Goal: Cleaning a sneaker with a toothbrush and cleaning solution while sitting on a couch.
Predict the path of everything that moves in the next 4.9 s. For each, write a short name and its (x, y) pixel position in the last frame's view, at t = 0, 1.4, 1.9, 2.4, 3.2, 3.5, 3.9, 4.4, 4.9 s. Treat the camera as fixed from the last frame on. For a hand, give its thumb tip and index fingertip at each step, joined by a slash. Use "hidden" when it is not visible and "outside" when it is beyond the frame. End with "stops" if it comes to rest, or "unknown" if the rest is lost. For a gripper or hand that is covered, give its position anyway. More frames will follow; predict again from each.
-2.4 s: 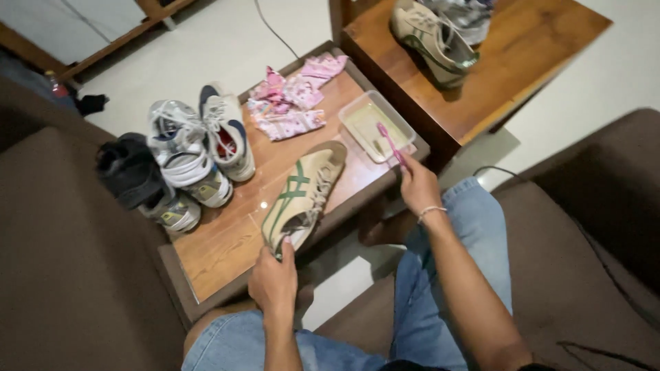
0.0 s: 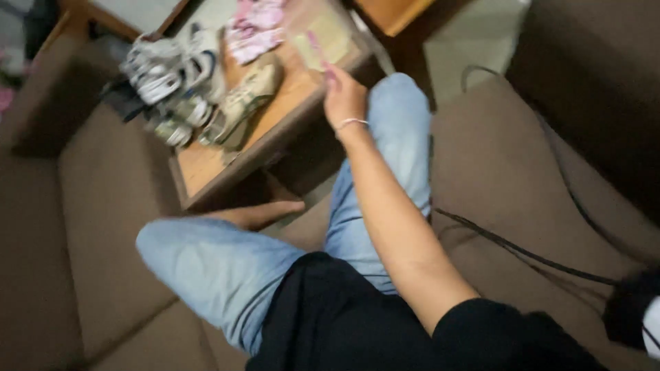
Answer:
beige sneaker with green stripes: (243, 102) (243, 102) (243, 102) (243, 102) (243, 102) (237, 97) (187, 117) (122, 228) (139, 273)
pink toothbrush: (322, 59) (299, 70) (316, 35) (327, 33) (329, 32) (252, 99) (231, 105) (184, 250) (182, 251)
right hand: (331, 84)/(325, 67) (322, 93)/(311, 77) (335, 54)/(326, 42) (346, 50)/(334, 38) (344, 51)/(336, 37) (277, 119)/(261, 99) (262, 127)/(238, 110) (228, 249)/(193, 252) (236, 266)/(196, 265)

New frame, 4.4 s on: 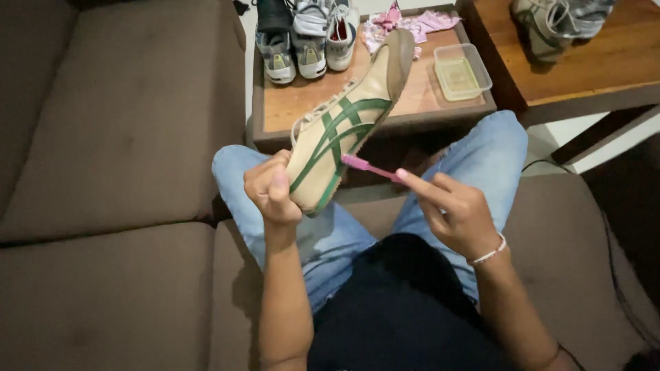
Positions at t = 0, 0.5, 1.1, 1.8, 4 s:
beige sneaker with green stripes: (346, 124) (382, 170) (379, 166) (404, 186) (391, 171)
pink toothbrush: (377, 171) (414, 168) (403, 183) (521, 88) (500, 103)
left hand: (280, 169)/(286, 198) (302, 216)/(312, 225) (305, 201)/(305, 221) (335, 215)/(332, 236) outside
right hand: (422, 189)/(398, 175) (448, 203)/(433, 183) (444, 211)/(432, 185) (498, 150)/(461, 120) (465, 136)/(432, 120)

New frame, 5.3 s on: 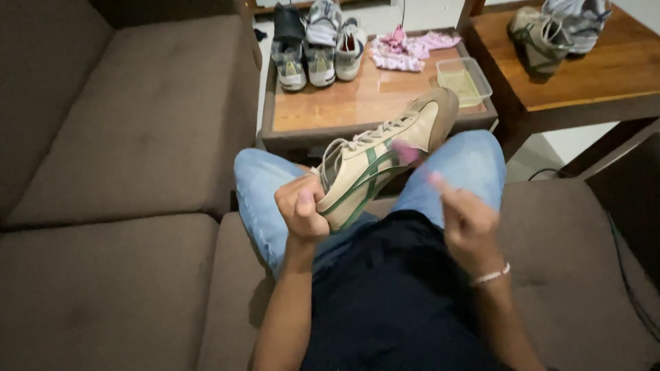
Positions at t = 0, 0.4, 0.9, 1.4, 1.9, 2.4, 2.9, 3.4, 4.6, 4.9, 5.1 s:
beige sneaker with green stripes: (382, 159) (380, 168) (371, 160) (382, 180) (386, 175) (365, 59) (343, 88) (341, 87) (376, 145) stops
pink toothbrush: (421, 167) (416, 177) (437, 248) (412, 187) (390, 198) (426, 37) (354, 114) (383, 85) (405, 153) (415, 139) (387, 170)
left hand: (307, 186)/(318, 213) (310, 192)/(318, 218) (300, 189)/(307, 215) (318, 198)/(326, 222) (322, 196)/(325, 221) (288, 68)/(288, 106) (247, 106)/(259, 144) (241, 108)/(260, 141) (292, 154)/(301, 187) (297, 158)/(305, 192) (299, 157)/(308, 190)
right hand: (447, 196)/(433, 181) (443, 217)/(434, 191) (469, 291)/(451, 259) (436, 216)/(422, 193) (417, 226)/(401, 205) (436, 54)/(430, 26) (398, 146)/(374, 127) (414, 123)/(401, 98) (439, 179)/(419, 158) (440, 179)/(424, 150) (424, 204)/(405, 176)

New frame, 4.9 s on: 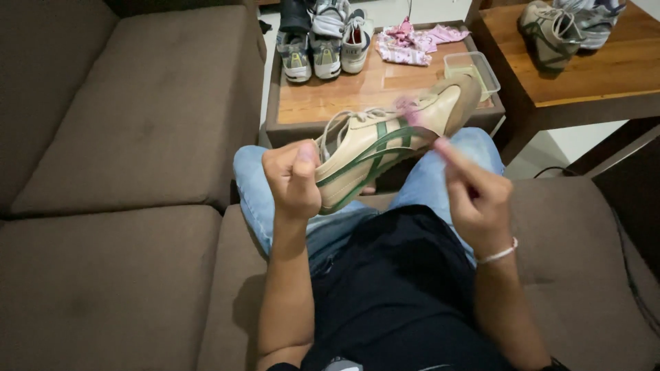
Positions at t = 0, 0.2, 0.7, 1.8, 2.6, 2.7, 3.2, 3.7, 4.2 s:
beige sneaker with green stripes: (392, 139) (393, 137) (381, 126) stops
pink toothbrush: (427, 131) (397, 162) (393, 151) (380, 168) (434, 133) (393, 169) (449, 130) (464, 119) (387, 155)
left hand: (308, 147)/(314, 182) (310, 146)/(317, 181) (291, 148)/(303, 181) (286, 147)/(304, 182) (290, 150)/(304, 184) (289, 147)/(304, 184) (283, 151)/(302, 183) (293, 148)/(305, 183) (285, 147)/(302, 182)
right hand: (451, 172)/(436, 142) (434, 197)/(416, 168) (431, 187)/(409, 161) (413, 196)/(393, 175) (455, 171)/(443, 144) (423, 187)/(408, 167) (466, 174)/(459, 140) (477, 166)/(473, 133) (417, 184)/(402, 161)

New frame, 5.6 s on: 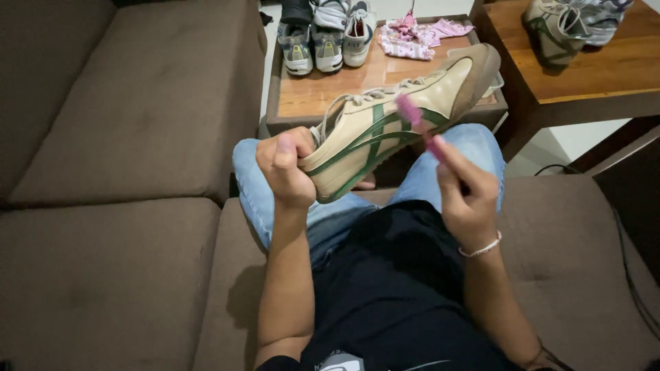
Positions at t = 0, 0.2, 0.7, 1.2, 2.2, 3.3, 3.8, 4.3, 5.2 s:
beige sneaker with green stripes: (392, 121) (391, 122) (394, 120) (383, 106) (389, 110) (379, 110) (383, 110) (388, 113) (373, 106)
pink toothbrush: (423, 130) (404, 148) (456, 102) (470, 109) (408, 130) (417, 122) (416, 119) (388, 144) (375, 156)
left hand: (286, 136)/(306, 171) (289, 135)/(309, 172) (306, 135)/(317, 170) (306, 122)/(314, 156) (297, 124)/(316, 159) (289, 119)/(311, 158) (289, 123)/(306, 159) (284, 127)/(307, 166) (269, 125)/(299, 163)
right hand: (445, 166)/(435, 139) (430, 175)/(419, 154) (464, 148)/(468, 115) (491, 155)/(481, 120) (435, 163)/(419, 138) (434, 150)/(423, 132) (431, 155)/(423, 134) (409, 170)/(396, 157) (397, 173)/(386, 175)

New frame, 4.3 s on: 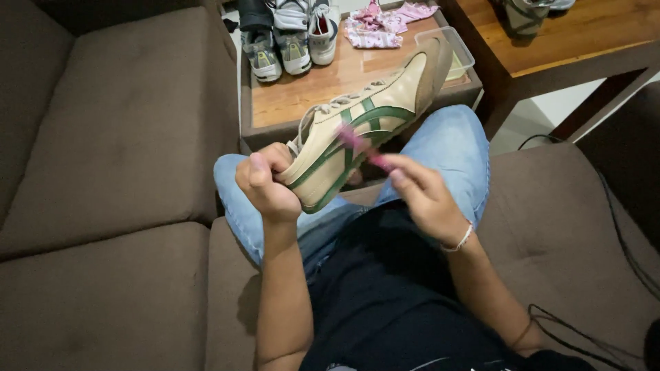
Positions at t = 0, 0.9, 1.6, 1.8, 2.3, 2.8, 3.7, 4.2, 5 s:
beige sneaker with green stripes: (361, 122) (345, 116) (356, 120) (362, 128) (364, 132) (373, 138) (373, 141) (376, 144) (388, 143)
pink toothbrush: (367, 150) (356, 165) (378, 150) (421, 125) (406, 142) (424, 132) (431, 126) (425, 139) (461, 127)
left hand: (255, 154)/(287, 188) (239, 153)/(278, 185) (249, 149)/(286, 184) (256, 147)/(289, 184) (265, 149)/(296, 185) (279, 156)/(304, 190) (281, 158)/(305, 188) (289, 157)/(309, 188) (288, 158)/(313, 187)
right hand: (393, 175)/(377, 162) (381, 180)/(370, 183) (400, 170)/(390, 163) (435, 157)/(437, 129) (432, 167)/(419, 149) (446, 162)/(433, 142) (454, 154)/(444, 130) (447, 165)/(436, 144) (480, 158)/(472, 135)

